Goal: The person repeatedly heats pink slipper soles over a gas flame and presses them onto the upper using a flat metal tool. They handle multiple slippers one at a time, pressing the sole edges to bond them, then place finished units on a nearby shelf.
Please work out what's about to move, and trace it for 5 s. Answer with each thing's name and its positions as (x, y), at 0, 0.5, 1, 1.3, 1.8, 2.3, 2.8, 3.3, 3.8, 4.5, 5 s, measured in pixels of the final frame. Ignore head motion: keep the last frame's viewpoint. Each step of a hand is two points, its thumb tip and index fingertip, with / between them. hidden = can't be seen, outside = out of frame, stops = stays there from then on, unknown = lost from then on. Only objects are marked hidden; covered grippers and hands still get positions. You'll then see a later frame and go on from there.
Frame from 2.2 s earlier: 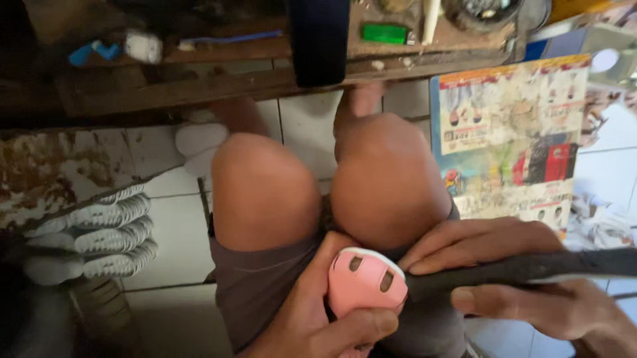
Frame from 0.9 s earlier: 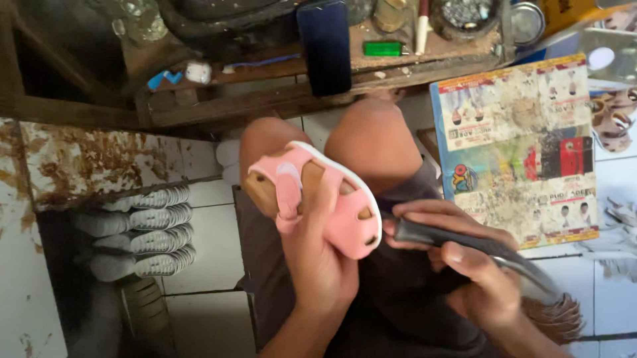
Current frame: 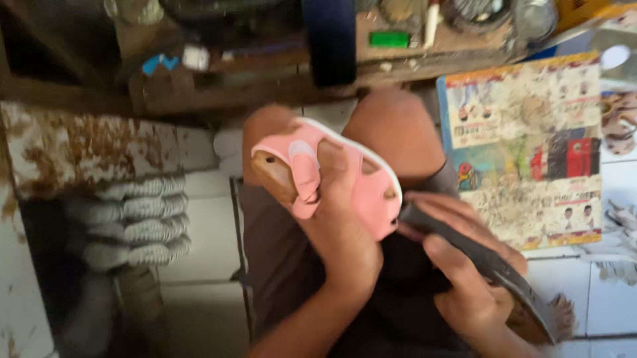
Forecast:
pink sandal with white sole on a wooden last: (328, 177) (322, 176) (313, 195) (319, 196) (342, 195) (333, 219) (333, 214) (335, 221) (339, 221) (396, 244) (429, 244)
black T-shaped metal tool: (483, 264) (463, 270) (482, 239) (487, 220) (496, 228) (503, 262) (474, 221) (484, 232) (481, 225) (488, 180) (501, 205)
left hand: (333, 149)/(310, 138) (336, 153)/(318, 139) (357, 201)/(334, 171) (348, 194)/(288, 155) (382, 222)/(309, 150) (324, 219)/(321, 169) (337, 226)/(342, 174) (334, 227)/(346, 173) (353, 241)/(352, 188) (438, 309)/(400, 188) (479, 309)/(425, 178)
right hand: (440, 232)/(423, 202) (426, 259)/(410, 222) (434, 251)/(406, 226) (439, 233)/(407, 215) (443, 244)/(420, 222) (438, 277)/(421, 251) (418, 250)/(397, 227) (425, 262)/(402, 235) (429, 244)/(407, 218) (475, 176)/(484, 156) (433, 301)/(475, 220)

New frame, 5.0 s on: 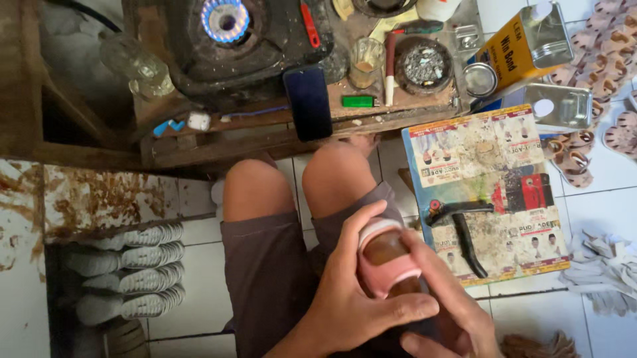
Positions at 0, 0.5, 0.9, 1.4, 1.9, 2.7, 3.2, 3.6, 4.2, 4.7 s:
pink sandal with white sole on a wooden last: (390, 265) (394, 315) (409, 323) (389, 197) (380, 223) (325, 277) (328, 275) (320, 277) (361, 287) (356, 300)
left hand: (425, 311)/(384, 210) outside/(414, 281) outside/(402, 253) (397, 214)/(390, 159) (381, 223)/(380, 182) (300, 303)/(326, 238) (318, 299)/(293, 219) (317, 286)/(297, 242) (374, 303)/(317, 264) (354, 297)/(324, 271)
right hand: (402, 319)/(427, 243) outside/(392, 251) (399, 355)/(399, 264) (408, 230)/(433, 141) (392, 225)/(388, 177) (382, 264)/(343, 222) (378, 291)/(343, 254) (366, 334)/(349, 246) (384, 327)/(373, 257) (373, 350)/(363, 279)

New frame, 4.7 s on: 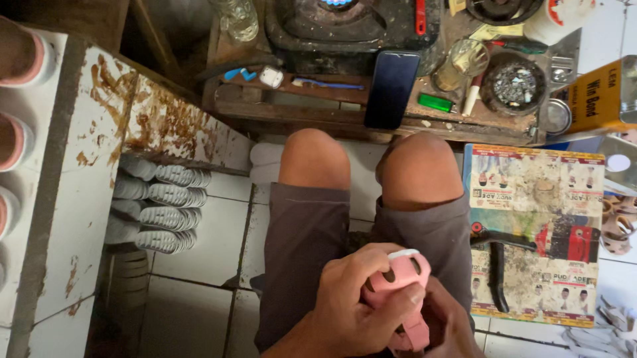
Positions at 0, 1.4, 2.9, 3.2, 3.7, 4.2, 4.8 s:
pink sandal with white sole on a wooden last: (400, 296) (436, 306) (589, 190) (510, 203) (493, 236) (252, 190) outside
left hand: (416, 293)/(395, 259) (446, 307)/(439, 251) (536, 202)/(522, 177) (536, 201)/(537, 163) (506, 233)/(500, 199) (469, 252)/(472, 228) outside
right hand: (396, 349)/(396, 278) (452, 345)/(449, 275) (566, 233)/(548, 201) (529, 227)/(502, 197) (495, 240)/(503, 195) (457, 218)/(456, 182) (384, 140)/(384, 118)

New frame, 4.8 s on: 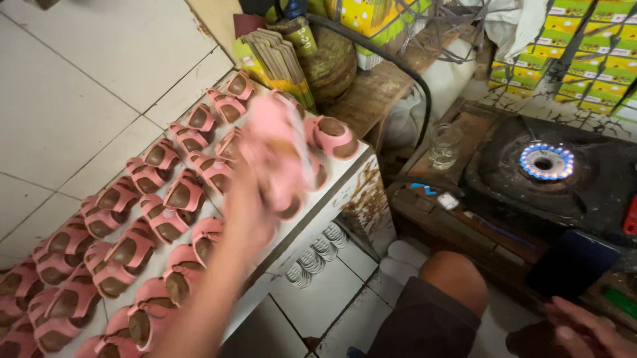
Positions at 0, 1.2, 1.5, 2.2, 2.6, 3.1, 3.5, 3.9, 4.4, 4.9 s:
pink sandal with white sole on a wooden last: (279, 149) (263, 130) stops
pink sandal upper on a wooden last: (229, 146) (233, 149) (324, 185) outside outside outside outside outside outside outside
white rubber sole: hidden hidden hidden hidden hidden (396, 305) (415, 295) (447, 298) (447, 298) (428, 265)
left hand: (261, 158)/(269, 161) (250, 145)/(228, 125) (314, 226)/(314, 194) (397, 271)/(399, 262) (398, 284)/(393, 269) (399, 288)/(392, 295) (407, 291)/(406, 267) outside/(484, 319) outside/(565, 337) (430, 273)/(428, 257)
right hand: (541, 308)/(548, 286) (547, 353)/(551, 324) outside/(555, 298) outside outside outside outside outside outside/(634, 329) outside

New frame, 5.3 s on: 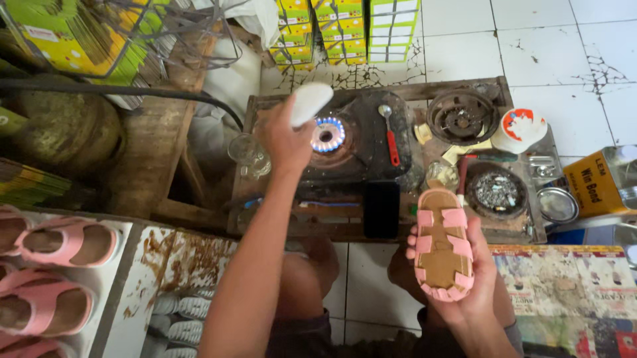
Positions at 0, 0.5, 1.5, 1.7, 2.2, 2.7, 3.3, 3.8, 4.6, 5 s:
pink sandal upper on a wooden last: (443, 245) (445, 249) (430, 209) (356, 144) (327, 119) (362, 145) (289, 96) (286, 102) (424, 327) (394, 349)
white rubber sole: (310, 103) (276, 135) (312, 129) (296, 207) (334, 244) (311, 124) (326, 244) (324, 243) (325, 319) (347, 346)
left hand: (312, 115)/(291, 82) (279, 132)/(283, 123) (316, 147)/(282, 109) (295, 192)/(280, 168) (338, 233)/(341, 218) (318, 147)/(301, 117) (327, 245)/(339, 229) (306, 231)/(323, 210) (279, 295)/(317, 264) (320, 333)/(341, 289)
right hand: (478, 221)/(433, 212) (480, 224)/(431, 216) (444, 182)/(421, 174) (356, 133)/(359, 135) (314, 121)/(327, 108) (346, 139)/(366, 131) (286, 105)/(305, 95) (276, 99)/(288, 91) (459, 309)/(404, 285) outside/(416, 320)

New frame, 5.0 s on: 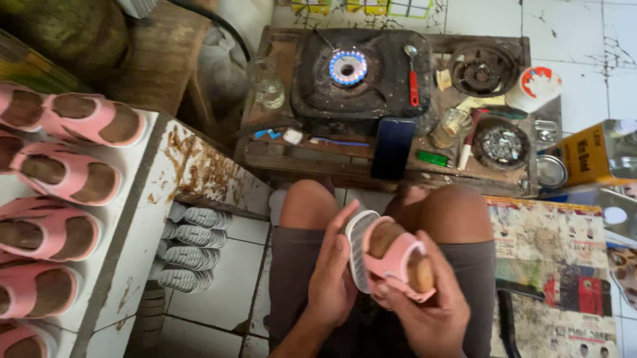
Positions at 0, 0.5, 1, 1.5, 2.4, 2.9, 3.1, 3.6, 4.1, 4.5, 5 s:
pink sandal upper on a wooden last: (398, 261) (386, 265) (387, 288) (382, 285) (372, 325) (374, 325) (377, 325) (385, 329) (401, 336) (440, 357) outside
white rubber sole: (359, 249) (360, 255) (364, 255) (359, 256) (350, 291) (353, 290) (354, 291) (356, 297) (371, 309) (416, 322) outside
left hand: (337, 235)/(356, 204) (344, 242)/(363, 218) (346, 260)/(368, 235) (340, 262)/(363, 240) (324, 304)/(352, 272) (326, 301)/(356, 272) (328, 302)/(358, 273) (335, 309)/(357, 279) (341, 287)/(366, 273) outside/(406, 318) (377, 351)/(403, 346)
right hand: (388, 283)/(421, 237) (372, 289)/(403, 242) (364, 304)/(408, 264) (362, 309)/(403, 266) (354, 341)/(393, 303) (353, 347)/(397, 303) (356, 349)/(402, 299) (360, 351)/(392, 292) (391, 352)/(399, 307) outside/(467, 310) outside/(431, 346)

